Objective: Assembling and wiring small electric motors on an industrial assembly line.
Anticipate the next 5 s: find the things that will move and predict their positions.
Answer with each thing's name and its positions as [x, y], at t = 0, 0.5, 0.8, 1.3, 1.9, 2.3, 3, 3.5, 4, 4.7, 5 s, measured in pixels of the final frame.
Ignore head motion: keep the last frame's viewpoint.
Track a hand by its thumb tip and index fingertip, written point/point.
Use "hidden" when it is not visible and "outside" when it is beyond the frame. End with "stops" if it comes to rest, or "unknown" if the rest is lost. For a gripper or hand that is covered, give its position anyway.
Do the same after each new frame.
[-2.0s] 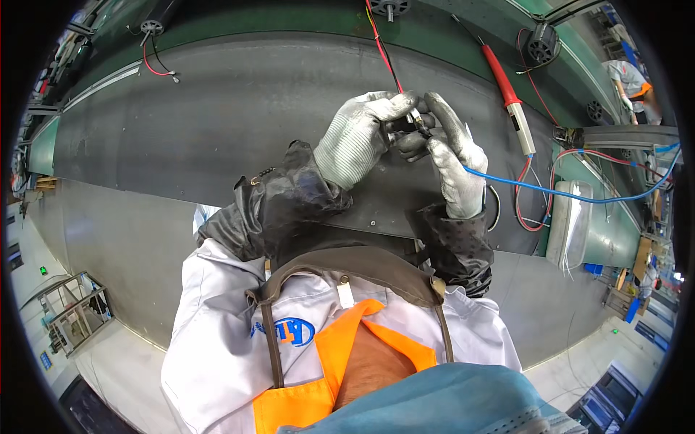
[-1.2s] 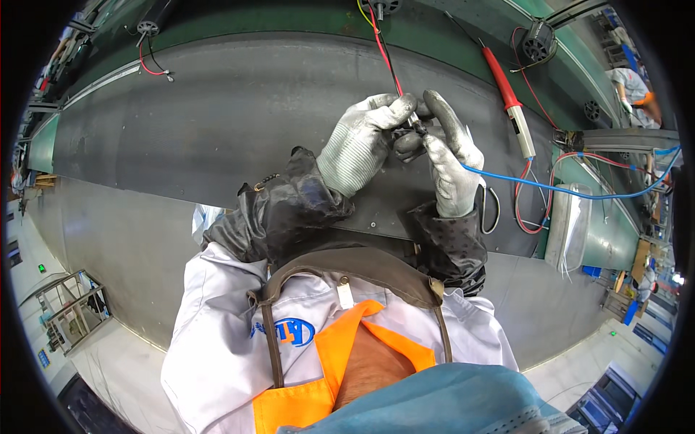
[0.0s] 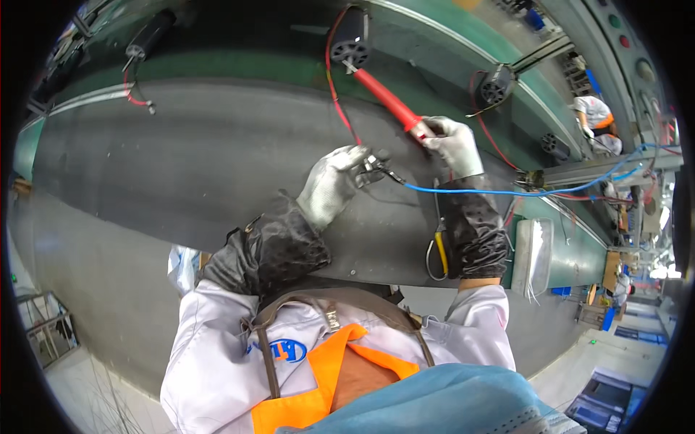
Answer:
red and black motor lead wires: [337, 103] [331, 98] [340, 102] [247, 81] stops
grey cylindrical electric motor: [496, 85] [496, 85] [496, 85] [496, 85] [460, 91] [371, 204] [334, 218] [325, 225] [330, 233] [330, 228] [324, 227]
red and white test probe: [404, 115] [473, 176] [482, 177] stops
blue test lead with black clip: [434, 191] [414, 192] [429, 211] [464, 202] [497, 193] [515, 188] stops
left hand: [357, 148]/[373, 152] [349, 146]/[369, 159] [357, 146]/[357, 161] [353, 157]/[364, 127] [367, 143]/[368, 117] [348, 169]/[350, 134] [317, 162]/[295, 192] [321, 168]/[309, 183] [326, 176]/[307, 189] [329, 174]/[310, 188] [321, 170]/[307, 189]
right hand: [426, 141]/[423, 120] [477, 203]/[487, 180] [446, 226]/[426, 187] [478, 107]/[491, 98] [468, 118]/[462, 114] [417, 241]/[403, 216] [243, 354]/[201, 333] [519, 244]/[522, 233] [505, 222]/[504, 218] [502, 284]/[500, 287] [480, 289]/[469, 297]

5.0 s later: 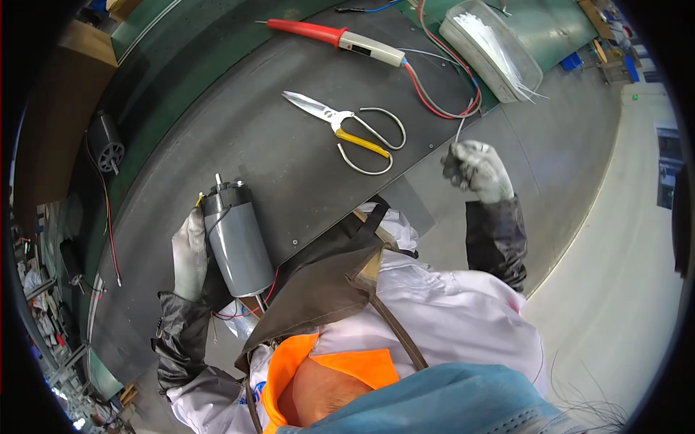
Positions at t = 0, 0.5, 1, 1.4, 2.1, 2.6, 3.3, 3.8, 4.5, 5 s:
grey cylindrical electric motor: [237, 242] [235, 248] [240, 255] [229, 253] [229, 255] [239, 253] [248, 251] [253, 249] [254, 245] [250, 256]
scissors with yellow handle: [339, 119] [339, 119] [339, 119] [339, 119] [339, 119] [339, 119] [339, 119] [339, 119] [364, 132] [379, 141]
white zip tie: [459, 132] [218, 213] [224, 225] [232, 224] [196, 198] [220, 180] [251, 172] [239, 152] [251, 144] [218, 168]
left hand: [192, 210]/[210, 222] [214, 223]/[209, 193] [226, 222]/[220, 195] [202, 238]/[206, 255] [195, 200]/[206, 199] [216, 195]/[221, 188] [228, 199]/[224, 182] [251, 196]/[242, 194] [246, 214]/[238, 200] [206, 151]/[236, 154]
right hand: [455, 146]/[452, 162] [259, 254]/[267, 258] [194, 191]/[184, 185] [233, 188]/[219, 186] [224, 209]/[203, 199] [219, 176]/[209, 155] [268, 151]/[263, 157] [233, 115]/[228, 124] [264, 112]/[256, 104] [401, 174]/[394, 125]

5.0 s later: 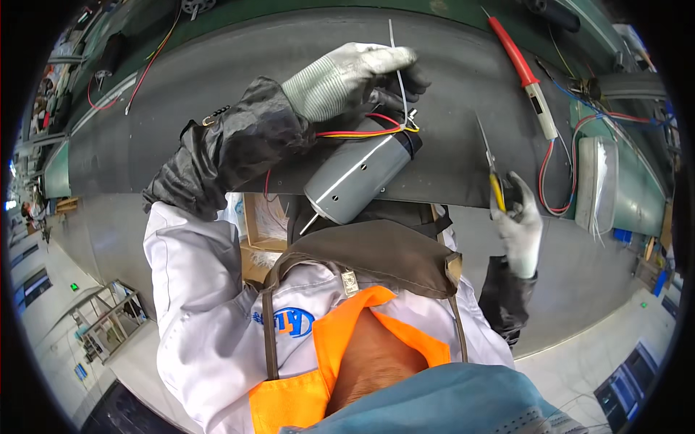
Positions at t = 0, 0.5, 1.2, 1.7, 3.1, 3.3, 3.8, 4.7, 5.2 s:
grey cylindrical electric motor: [362, 171] [361, 170] [392, 99] outside outside stops
red and white test probe: [527, 77] [527, 77] [527, 77] [527, 77] [527, 77] [527, 77] [470, 31] [560, 93] [560, 93]
blue test lead with black clip: [565, 91] [565, 91] [565, 91] [565, 91] [486, 138] [470, 116] [454, 88] [468, 96] [602, 90]
scissors with yellow handle: [493, 174] [444, 159] [503, 120] stops
left hand: [412, 58]/[420, 84] [395, 37]/[416, 69] [383, 91]/[369, 56] [348, 74]/[360, 75] [386, 62]/[423, 66] [371, 61]/[405, 60] [356, 59]/[384, 53] [355, 53]/[383, 66] [238, 64]/[220, 47]
right hand: [488, 210]/[512, 174] [441, 193]/[449, 134] [408, 89]/[408, 85] [602, 133]/[602, 123] [425, 95]/[432, 50] [423, 100]/[433, 50] [498, 64]/[499, 38] [510, 121]/[506, 86] [511, 78]/[500, 68]

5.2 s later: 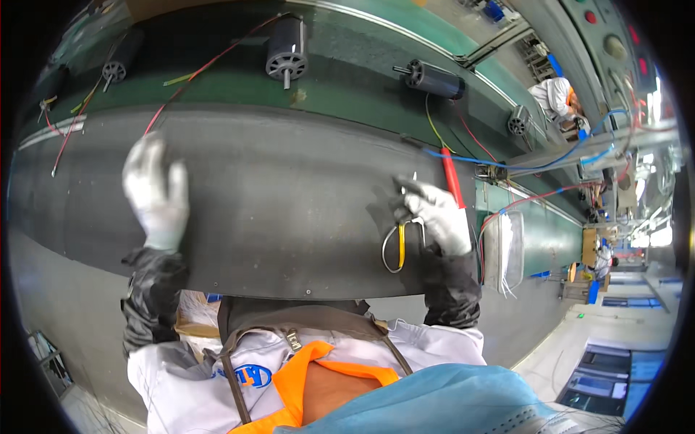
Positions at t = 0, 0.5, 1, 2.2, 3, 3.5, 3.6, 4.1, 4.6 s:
grey cylindrical electric motor: [434, 80] [498, 103] [363, 186] [243, 262] [264, 256] stops
left hand: [176, 163]/[164, 142] [315, 173]/[322, 151] [331, 167]/[325, 134] [195, 202]/[212, 216] [236, 202]/[235, 202] [234, 205]/[233, 199] [232, 204]/[232, 198] [236, 202]/[231, 193] [237, 200]/[231, 194]
right hand: [416, 184]/[407, 171] [423, 79]/[421, 78] [359, 240]/[359, 251] [207, 352]/[199, 341] [480, 256]/[475, 247] [485, 283]/[490, 276] [485, 286]/[492, 279] [462, 284]/[467, 278] [481, 270]/[486, 260]

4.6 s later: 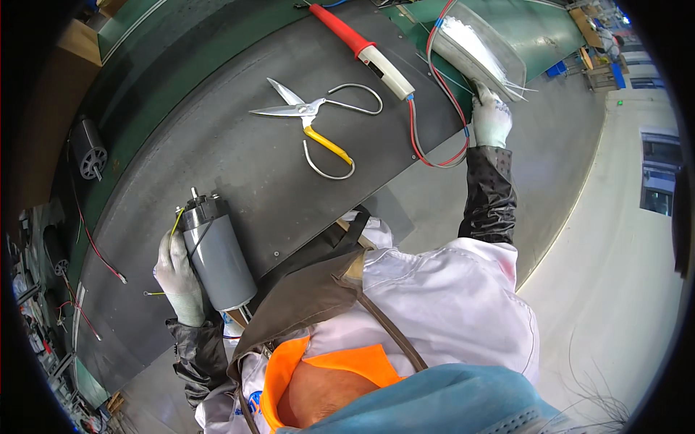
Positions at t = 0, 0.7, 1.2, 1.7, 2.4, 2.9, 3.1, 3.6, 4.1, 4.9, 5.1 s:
grey cylindrical electric motor: [217, 256] [226, 251] [224, 260] [222, 275] [226, 281] [222, 276] [224, 275] [220, 275] [228, 277] [223, 279] [224, 282]
scissors with yellow handle: [309, 112] [309, 112] [309, 112] [309, 112] [309, 112] [309, 112] [309, 112] [309, 112] [309, 112] [341, 158] [310, 180]
white zip tie: [447, 76] [325, 144] [202, 242] [180, 212] [199, 211] [206, 197] [219, 175] [176, 181] [200, 216] [172, 188] [171, 185]
left hand: [172, 235]/[173, 229] [172, 234]/[189, 255] [168, 245]/[195, 258] [176, 228]/[181, 221] [185, 225]/[186, 212] [179, 240]/[165, 221] [183, 243]/[170, 227] [191, 237]/[184, 233] [218, 252]/[206, 233] [141, 202]/[164, 186] [132, 202]/[157, 185]
right hand: [478, 97]/[477, 83] [364, 174]/[347, 163] [221, 244]/[207, 237] [193, 223]/[179, 205] [184, 213]/[176, 195] [205, 180]/[205, 185] [217, 151]/[219, 156] [156, 163]/[156, 182] [133, 200]/[140, 210] [374, 182]/[360, 132] [314, 186]/[300, 157]

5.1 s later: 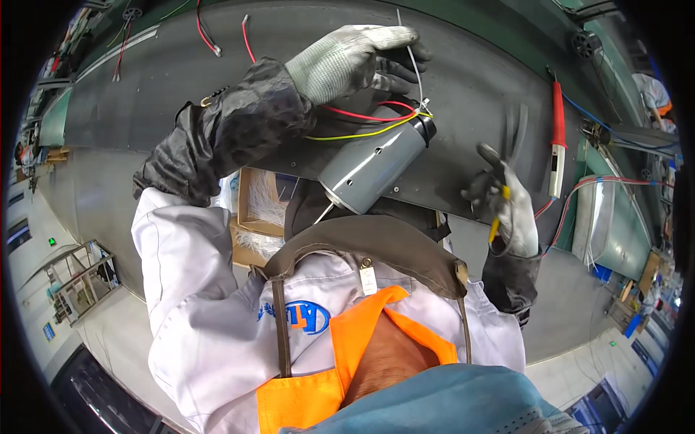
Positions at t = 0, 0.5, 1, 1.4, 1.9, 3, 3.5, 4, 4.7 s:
grey cylindrical electric motor: [377, 161] [368, 158] [400, 127] outside outside stops
red and white test probe: [558, 140] [558, 140] [558, 140] [558, 140] [558, 140] [558, 140] [558, 140] [499, 71] [550, 127]
blue test lead with black clip: [581, 111] [581, 111] [581, 111] [581, 111] [497, 145] [505, 187] [495, 157] [493, 138] [483, 135]
scissors with yellow handle: [507, 179] [469, 147] [501, 128] stops
white zip tie: [413, 60] [363, 70] hidden hidden hidden hidden hidden hidden hidden
left hand: [399, 29]/[419, 48] [343, 44]/[382, 71] [393, 126]/[388, 80] [364, 20]/[369, 23] [430, 89]/[438, 104] [454, 74]/[465, 89] [424, 78]/[445, 87] [409, 70]/[431, 73] [392, 65]/[416, 76]
right hand: [497, 182]/[485, 154] [459, 172]/[469, 133] [412, 133]/[412, 130] [560, 135]/[566, 123] [454, 143]/[443, 145] [467, 135]/[486, 87] [469, 135]/[488, 84] [519, 105]/[522, 85] [542, 150]/[559, 131]

